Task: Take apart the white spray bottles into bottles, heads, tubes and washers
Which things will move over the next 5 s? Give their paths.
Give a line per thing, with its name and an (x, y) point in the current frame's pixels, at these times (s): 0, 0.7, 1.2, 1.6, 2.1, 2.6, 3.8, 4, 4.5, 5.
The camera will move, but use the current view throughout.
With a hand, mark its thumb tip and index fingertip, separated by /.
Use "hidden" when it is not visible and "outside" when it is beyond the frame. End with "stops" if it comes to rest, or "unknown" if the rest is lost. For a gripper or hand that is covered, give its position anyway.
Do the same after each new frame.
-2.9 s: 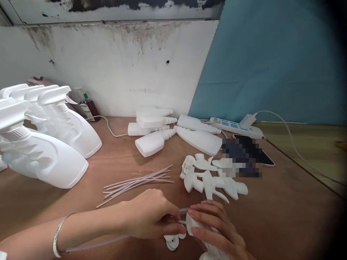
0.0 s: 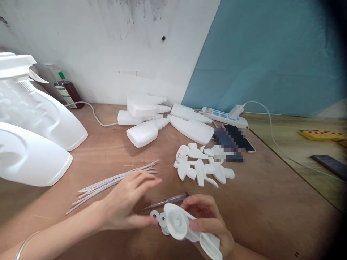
white trigger spray head: (190, 227) (155, 185) (139, 182) (138, 182) (141, 182) (142, 182) (156, 185) (157, 161) (171, 149) (174, 150)
clear-handled screwdriver: (168, 201) (168, 201) (196, 198) (160, 197) (153, 197) (173, 177) (193, 198) (194, 198) (198, 201) (193, 194)
left hand: (155, 218)/(163, 182) (146, 175)/(149, 178) (139, 165)/(141, 184) (136, 163)/(137, 191) (138, 166)/(142, 185) (140, 166)/(143, 183) (157, 182)/(149, 184) (161, 155)/(154, 159) (171, 139)/(168, 148) (173, 140)/(174, 144)
right hand: (186, 226)/(190, 225) (186, 202)/(178, 189) (206, 205)/(203, 197) (173, 205)/(171, 196) (161, 210)/(151, 211) (183, 179)/(183, 176) (204, 191)/(203, 191) (202, 193)/(202, 193) (208, 195)/(207, 196) (205, 190)/(203, 191)

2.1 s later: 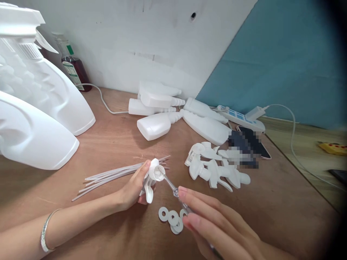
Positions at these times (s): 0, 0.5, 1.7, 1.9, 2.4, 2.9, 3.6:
white trigger spray head: (153, 178) (154, 178) (170, 183) (175, 158) (184, 145) (187, 147) (187, 147)
clear-handled screwdriver: (183, 202) (203, 180) (215, 203) (215, 203) (221, 207) (213, 198) (191, 229)
white plastic bottle: (36, 137) (36, 137) (36, 137) (36, 137) (36, 137) (36, 137) (26, 133)
left hand: (152, 161)/(154, 181) (154, 160)/(155, 179) (174, 181)/(163, 181) (183, 152)/(172, 156) (187, 135)/(182, 144) (190, 137)/(189, 141) (47, 148)/outside
right hand: (189, 217)/(186, 221) (211, 183)/(215, 180) (227, 197)/(227, 197) (224, 198)/(223, 198) (233, 202)/(231, 203) (229, 196)/(224, 196) (203, 209)/(202, 211)

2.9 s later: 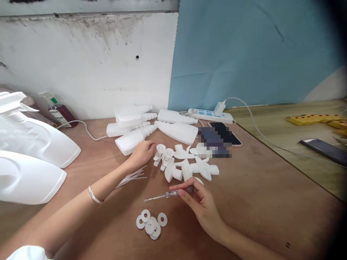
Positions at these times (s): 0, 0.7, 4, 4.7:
clear-handled screwdriver: (171, 194) (161, 227) stops
white plastic bottle: (28, 178) (18, 176) (128, 132) (127, 134)
white trigger spray head: hidden outside (212, 176) (133, 204)
thin white dip tube: hidden hidden (209, 222) (180, 202)
left hand: (155, 146)/(158, 149) (34, 183)/outside (138, 140)/(129, 128) (123, 201)/(124, 194)
right hand: (180, 189)/(181, 190) (167, 206)/(166, 209) (211, 199)/(203, 168) (130, 209)/(121, 202)

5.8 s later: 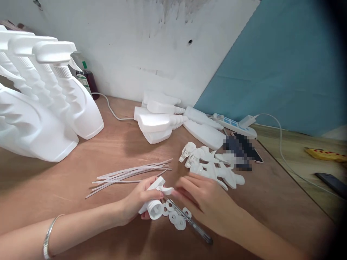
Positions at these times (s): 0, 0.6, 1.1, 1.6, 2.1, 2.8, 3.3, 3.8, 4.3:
clear-handled screwdriver: (189, 220) (197, 212) (209, 190) (187, 197) (194, 188) (195, 170) (196, 191) (187, 200) (178, 193)
white trigger spray head: (155, 198) (165, 174) (164, 172) (167, 170) (164, 169) (165, 174) (174, 182) (188, 144) (204, 136)
left hand: (166, 194)/(164, 191) (172, 168)/(172, 167) (168, 162)/(172, 165) (170, 160)/(171, 164) (165, 159)/(169, 164) (169, 164)/(172, 168) (179, 183)/(176, 179) (193, 150)/(190, 136) (211, 140)/(207, 135)
right hand: (175, 191)/(177, 194) (211, 216)/(209, 215) (210, 193)/(212, 189) (192, 198)/(198, 210) (194, 187)/(200, 187) (205, 166)/(207, 164) (210, 181)/(209, 182) (212, 190)/(214, 191) (217, 191)/(215, 191)

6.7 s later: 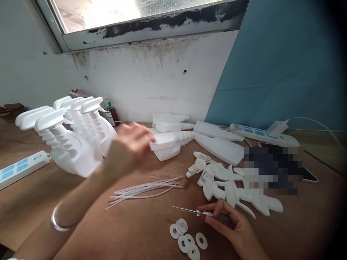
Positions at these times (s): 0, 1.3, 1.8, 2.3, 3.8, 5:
clear-handled screwdriver: (202, 214) (194, 214) stops
white plastic bottle: (104, 134) hidden hidden (163, 145) (339, 59) (212, 123)
white trigger spray head: (92, 105) hidden hidden (103, 97) (107, 108) (172, 154)
thin white dip tube: hidden hidden hidden hidden (153, 83) (263, 101)

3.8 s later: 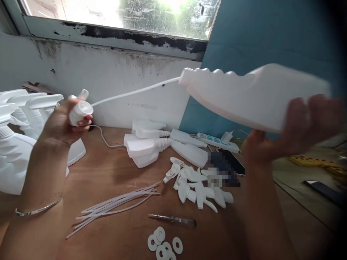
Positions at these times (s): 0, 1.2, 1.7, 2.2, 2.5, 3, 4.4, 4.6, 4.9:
clear-handled screwdriver: (173, 220) (173, 220) (173, 220) (173, 220) (173, 220) (173, 220) (164, 205) (161, 207) (170, 204)
white plastic bottle: (255, 95) (185, 132) stops
white trigger spray head: (80, 110) (151, 160) (150, 191) (148, 201) (155, 246) (143, 212) (147, 195) stops
thin white dip tube: (136, 91) (220, 117) (202, 135) (191, 134) (115, 113) (115, 199) stops
left hand: (89, 101)/(82, 108) (152, 154)/(158, 161) (150, 179)/(156, 195) (149, 187)/(155, 209) (160, 222)/outside (146, 198)/(153, 202) (147, 182)/(152, 193) (149, 184)/(150, 196) (150, 185)/(149, 201)
right hand: (254, 128)/(286, 106) (170, 148)/(163, 138) (154, 183)/(150, 186) (153, 182)/(150, 189) (148, 168)/(148, 175) (166, 193)/(161, 191) (167, 225)/(163, 214) (164, 227)/(163, 219) (169, 218)/(166, 210)

